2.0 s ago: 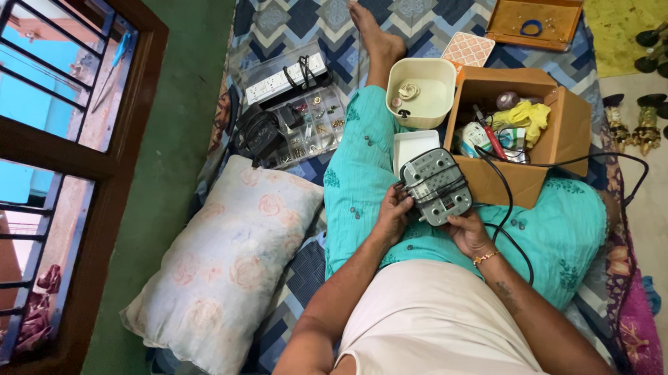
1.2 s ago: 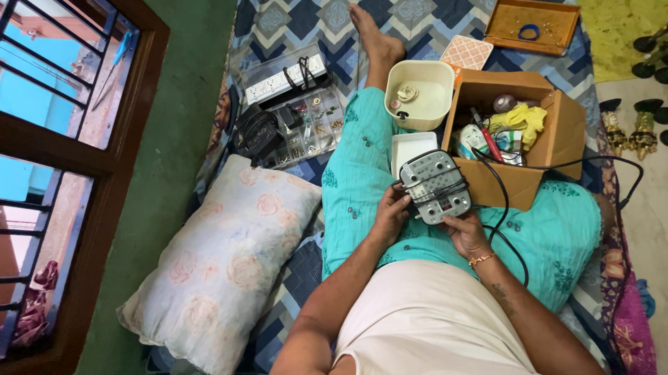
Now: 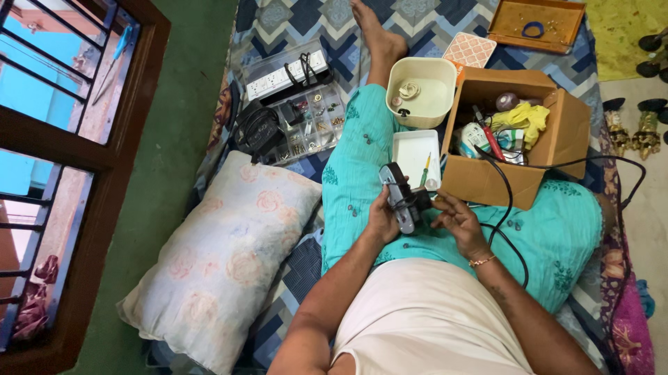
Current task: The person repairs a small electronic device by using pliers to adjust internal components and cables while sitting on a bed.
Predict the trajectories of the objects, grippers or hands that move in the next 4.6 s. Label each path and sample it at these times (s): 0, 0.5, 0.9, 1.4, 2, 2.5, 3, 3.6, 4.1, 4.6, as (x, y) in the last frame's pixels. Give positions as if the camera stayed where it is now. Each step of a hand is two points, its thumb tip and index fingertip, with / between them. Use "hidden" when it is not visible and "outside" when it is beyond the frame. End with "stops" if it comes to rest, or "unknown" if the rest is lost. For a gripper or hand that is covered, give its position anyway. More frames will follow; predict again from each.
grey and black electronic device with wrapped cord: (402, 198) (411, 216) (414, 217) (418, 214) (432, 193) (423, 191) (419, 189) (423, 187) (426, 187) (429, 192)
left hand: (383, 183)/(406, 178) (406, 200)/(429, 208) (411, 201)/(430, 206) (406, 199)/(423, 196) (408, 212)/(425, 190) (405, 199)/(419, 191) (397, 196)/(415, 190) (397, 194)/(415, 186) (400, 194)/(421, 189) (396, 193)/(418, 182)
right hand: (442, 219)/(441, 193) (434, 230)/(441, 195) (434, 241)/(431, 200) (438, 231)/(437, 193) (455, 212)/(460, 183) (451, 211)/(455, 183) (453, 208)/(454, 185) (453, 212)/(448, 189) (458, 212)/(450, 193) (458, 210)/(450, 190)

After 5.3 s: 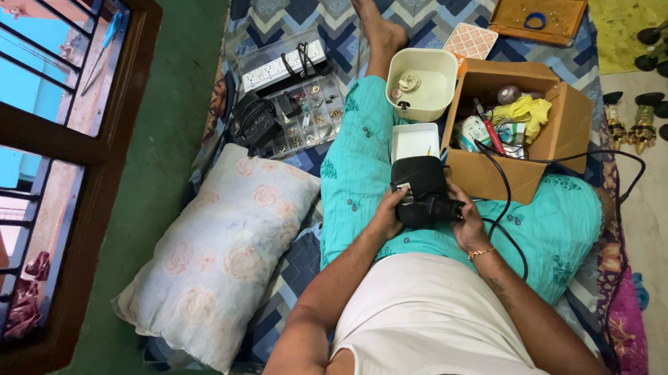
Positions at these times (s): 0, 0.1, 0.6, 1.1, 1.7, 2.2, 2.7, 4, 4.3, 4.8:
grey and black electronic device with wrapped cord: (421, 192) (419, 190) (418, 191) (421, 199) (424, 204) (426, 202) (451, 190) (439, 191) stops
left hand: (405, 188)/(413, 176) (402, 185)/(409, 175) (401, 194)/(397, 167) (399, 194)/(399, 166) (407, 192)/(413, 171) (396, 181)/(414, 171) (416, 199)/(417, 177) (417, 204)/(423, 194) (411, 199)/(419, 188) (410, 199)/(419, 190)
right hand: (471, 205)/(443, 180) (483, 196)/(450, 177) (467, 196)/(454, 181) (442, 223)/(460, 186) (440, 218)/(450, 192) (438, 220)/(458, 193) (463, 204)/(481, 178) (468, 203)/(452, 187) (468, 199)/(450, 187) (451, 208)/(453, 188)

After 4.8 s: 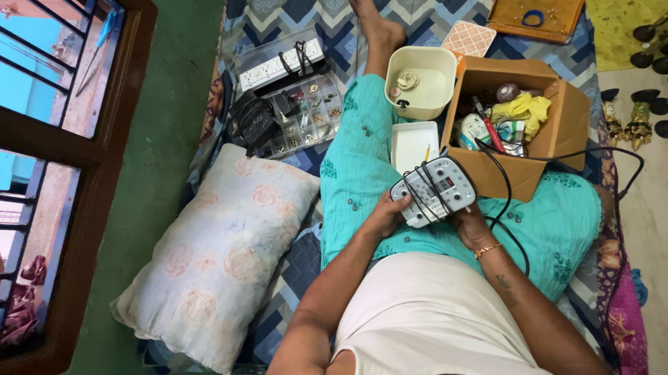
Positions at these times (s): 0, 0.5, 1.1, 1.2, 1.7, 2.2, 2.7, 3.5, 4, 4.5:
grey and black electronic device with wrapped cord: (433, 192) (431, 195) (422, 191) (422, 188) (416, 183) (420, 183) (419, 182) (430, 185) stops
left hand: (410, 198)/(418, 190) (406, 198)/(418, 190) (397, 191)/(411, 182) (396, 189)/(411, 181) (390, 185)/(405, 178) (395, 185)/(408, 178) (398, 185)/(405, 176) (415, 205)/(412, 182) (419, 209)/(412, 181) (414, 203)/(408, 179)
right hand: (450, 207)/(451, 187) (461, 198)/(448, 192) (452, 198)/(434, 202) (448, 203)/(438, 195) (438, 210)/(434, 191) (455, 192)/(435, 197) (447, 209)/(438, 187) (456, 192)/(441, 190) stops

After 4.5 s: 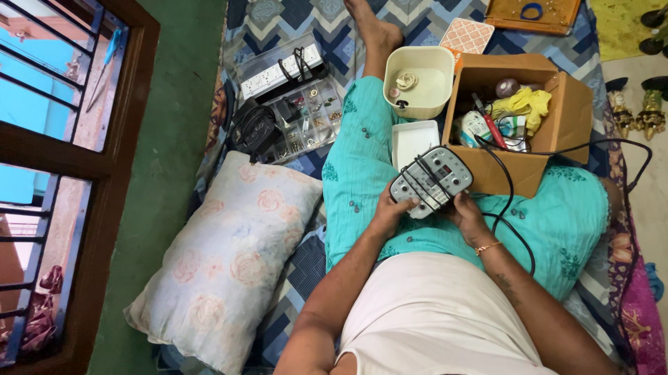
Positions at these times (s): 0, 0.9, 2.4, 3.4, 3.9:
grey and black electronic device with wrapped cord: (430, 181) (438, 184) (438, 187) stops
left hand: (416, 202)/(410, 177) (423, 206)/(419, 180) (423, 212)/(426, 192) (421, 204)/(417, 181) (423, 206)/(418, 181)
right hand: (459, 193)/(448, 184) (455, 196)/(441, 189) (453, 201)/(447, 187) (448, 206)/(446, 191) (455, 202)/(453, 187)

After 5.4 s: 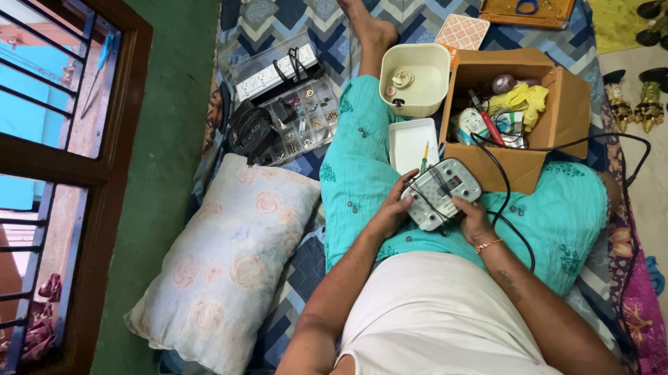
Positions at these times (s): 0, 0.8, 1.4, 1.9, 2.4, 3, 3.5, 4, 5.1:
grey and black electronic device with wrapped cord: (440, 194) (433, 191) (425, 182) (442, 192) (467, 181) (421, 206) (418, 195) (422, 193) (423, 192)
left hand: (411, 197)/(418, 172) (412, 196)/(412, 173) (406, 187)/(402, 169) (423, 202)/(417, 174) (412, 195)/(416, 177) (389, 185)/(422, 194) (401, 195)/(412, 180) (412, 195)/(413, 179) (416, 194)/(411, 177)
right hand: (456, 199)/(453, 186) (460, 198)/(453, 183) (449, 197)/(431, 194) (446, 205)/(445, 189) (465, 197)/(470, 182) (444, 211)/(440, 196) (455, 198)/(460, 181) (455, 202)/(444, 184) (446, 204)/(446, 177)

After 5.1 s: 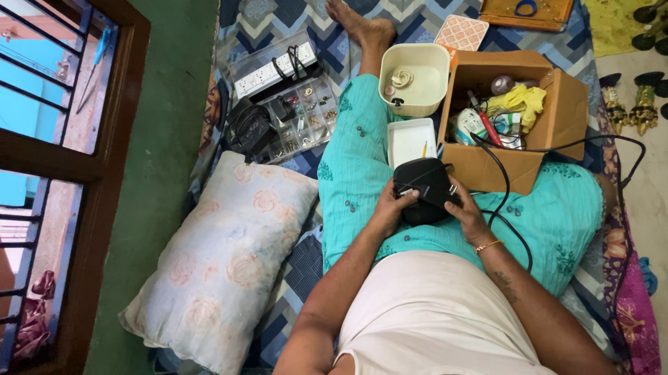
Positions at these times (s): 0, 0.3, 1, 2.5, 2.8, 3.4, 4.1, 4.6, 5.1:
left hand: (416, 193)/(411, 176) (417, 195)/(411, 175) (406, 190)/(419, 173) (404, 189)/(403, 181) (404, 189)/(404, 178) (406, 188)/(414, 178) (416, 196)/(416, 177) (420, 198)/(420, 186) (420, 204)/(420, 188)
right hand: (446, 203)/(446, 176) (447, 203)/(446, 179) (470, 197)/(453, 181) (451, 208)/(456, 173) (446, 215)/(457, 167) (445, 217)/(455, 168) (462, 189)/(452, 178) (471, 186)/(458, 182) (469, 188)/(458, 183)

